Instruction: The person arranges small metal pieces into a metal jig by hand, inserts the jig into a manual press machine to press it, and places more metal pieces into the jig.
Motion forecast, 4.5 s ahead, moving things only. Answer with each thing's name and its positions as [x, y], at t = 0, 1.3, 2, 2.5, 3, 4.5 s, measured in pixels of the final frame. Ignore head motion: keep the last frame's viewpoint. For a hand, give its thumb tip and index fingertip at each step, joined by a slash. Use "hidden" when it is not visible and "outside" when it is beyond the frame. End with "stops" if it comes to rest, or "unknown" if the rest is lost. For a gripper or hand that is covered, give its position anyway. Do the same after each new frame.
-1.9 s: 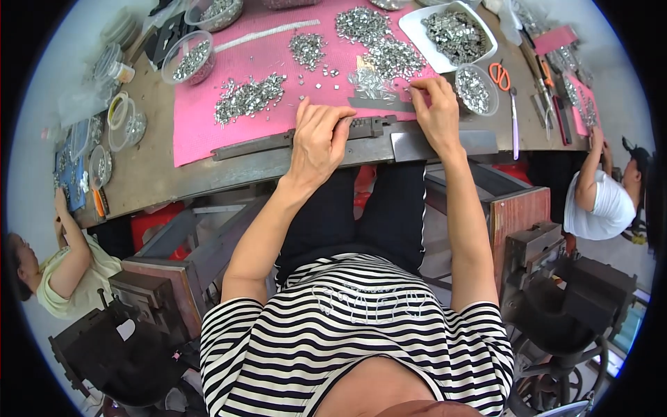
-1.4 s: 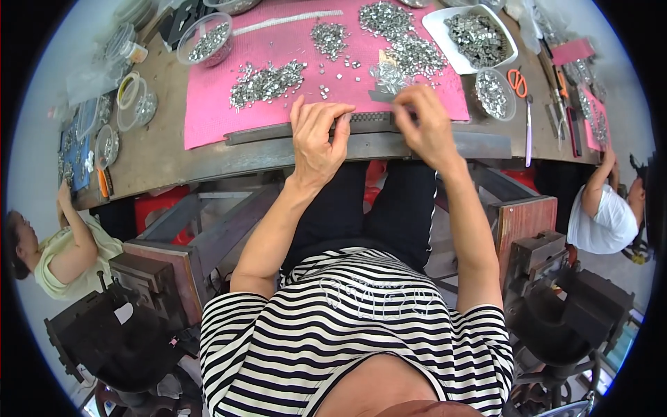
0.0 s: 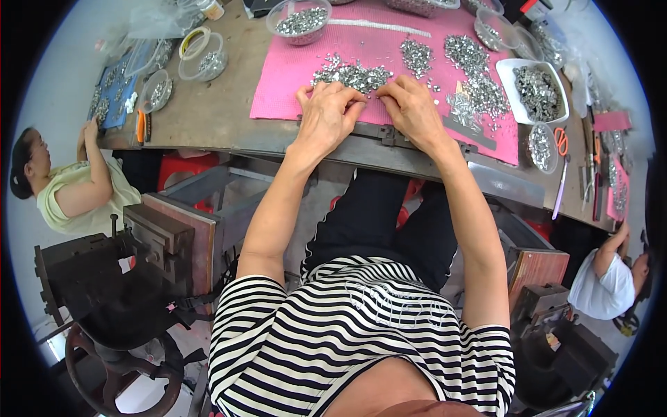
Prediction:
left hand: [361, 107]/[360, 102] [381, 117]/[383, 114] [346, 104]/[344, 99] [354, 106]/[351, 99] [352, 107]/[348, 100] [367, 97]/[367, 92]
right hand: [383, 96]/[381, 91] [422, 141]/[425, 136] [386, 96]/[387, 92] [389, 95]/[388, 91] [392, 99]/[392, 94] [407, 105]/[407, 102]

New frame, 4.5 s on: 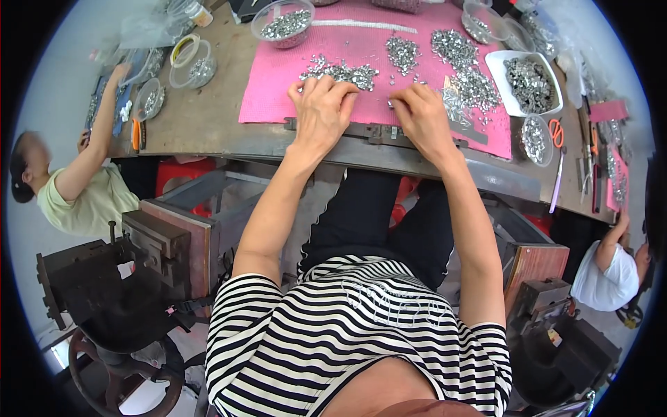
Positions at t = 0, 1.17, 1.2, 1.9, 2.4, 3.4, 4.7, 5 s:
left hand: [355, 96]/[355, 92] [361, 105]/[359, 103] [364, 106]/[363, 104] [418, 137]/[417, 133] [373, 105]/[366, 81] [355, 93]/[355, 85] [383, 102]/[379, 100] [413, 113]/[409, 110]
right hand: [395, 102]/[395, 99] [425, 139]/[427, 134] [425, 139]/[426, 134] [511, 143]/[512, 138] [533, 138]/[534, 133] [533, 137]/[535, 134] [482, 142]/[485, 139] [482, 143]/[484, 139]

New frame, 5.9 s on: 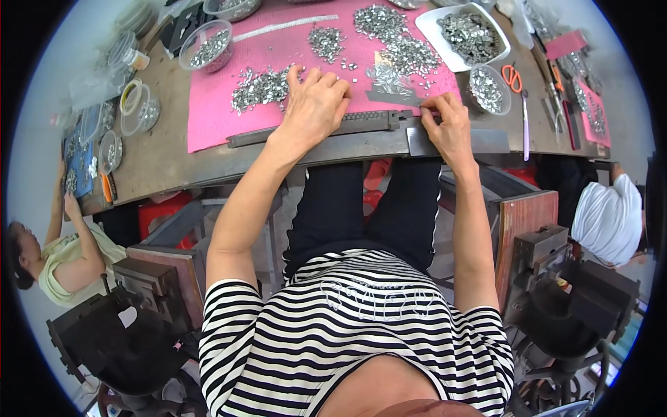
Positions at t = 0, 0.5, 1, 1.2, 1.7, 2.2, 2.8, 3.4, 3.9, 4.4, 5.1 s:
left hand: [345, 99]/[345, 94] [360, 121]/[359, 116] [365, 116]/[362, 104] [366, 116]/[362, 103] [330, 81]/[331, 76] [337, 94]/[334, 89] [340, 119]/[337, 112] [322, 94]/[320, 88] [320, 99]/[316, 96] [315, 93]/[313, 89] [332, 116]/[328, 112]
right hand: [424, 109]/[426, 106] [421, 110]/[423, 106] [395, 118]/[396, 112] [391, 121]/[390, 113] [393, 113]/[387, 106] [363, 85]/[361, 79] [359, 120]/[360, 112] [337, 94]/[339, 87] [353, 114]/[354, 110] [331, 93]/[330, 88] [343, 100]/[345, 99]

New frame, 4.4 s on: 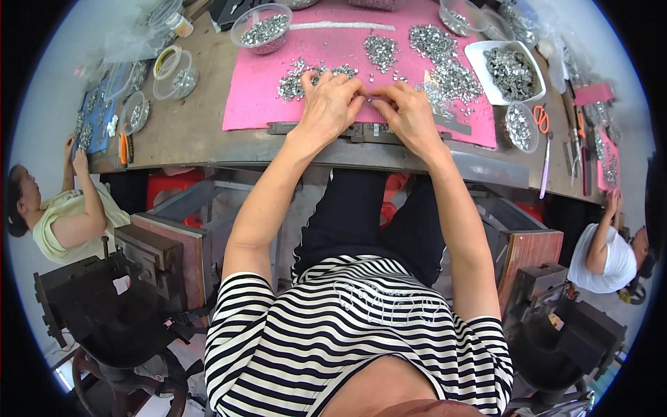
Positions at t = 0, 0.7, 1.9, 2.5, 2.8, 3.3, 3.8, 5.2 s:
left hand: [360, 98]/[359, 93] [375, 123]/[372, 119] [366, 107]/[365, 100] [360, 84]/[357, 80] [359, 85]/[356, 81] [399, 126]/[397, 121] [384, 97]/[387, 91] [393, 79]/[392, 74]
right hand: [376, 101]/[376, 95] [387, 110]/[389, 110] [371, 80]/[371, 72] [406, 128]/[404, 110] [411, 122]/[409, 110] [407, 82]/[408, 76] [413, 128]/[412, 123] [418, 124]/[421, 124]

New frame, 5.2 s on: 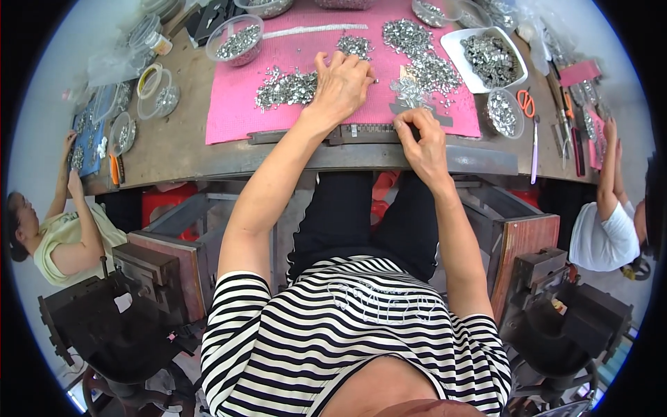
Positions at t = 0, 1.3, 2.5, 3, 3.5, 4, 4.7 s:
left hand: [370, 78]/[369, 73] [364, 96]/[362, 90] [388, 128]/[387, 123] [389, 125]/[390, 120] [394, 127]/[393, 122] [381, 119]/[382, 114] [278, 150]/[265, 125]
right hand: [398, 121]/[401, 121] [395, 110]/[396, 106] [405, 125]/[406, 120] [402, 124]/[402, 119] [410, 122]/[407, 118] [406, 124]/[405, 118] [432, 127]/[435, 119]

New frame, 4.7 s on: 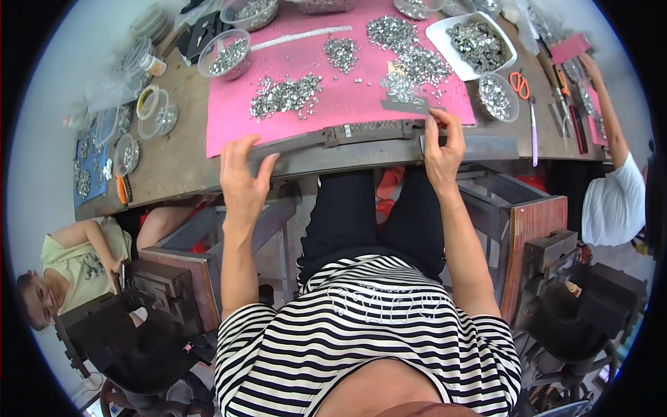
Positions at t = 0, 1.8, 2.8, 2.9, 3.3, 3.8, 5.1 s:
long dark metal jig: [342, 134] [380, 137] [375, 135] [374, 135] [378, 133] [379, 135] [366, 136]
left hand: [275, 155]/[260, 132] [375, 143]/[378, 122] [375, 138]/[370, 126] [375, 139]/[369, 127] [376, 140]/[370, 126] [376, 142]/[370, 128] [358, 91]/[356, 86]
right hand: [426, 117]/[429, 109] [425, 39]/[430, 39] [376, 103]/[373, 98] [386, 107]/[386, 102] [400, 127]/[401, 122] [401, 131]/[401, 125] [364, 58]/[366, 54]

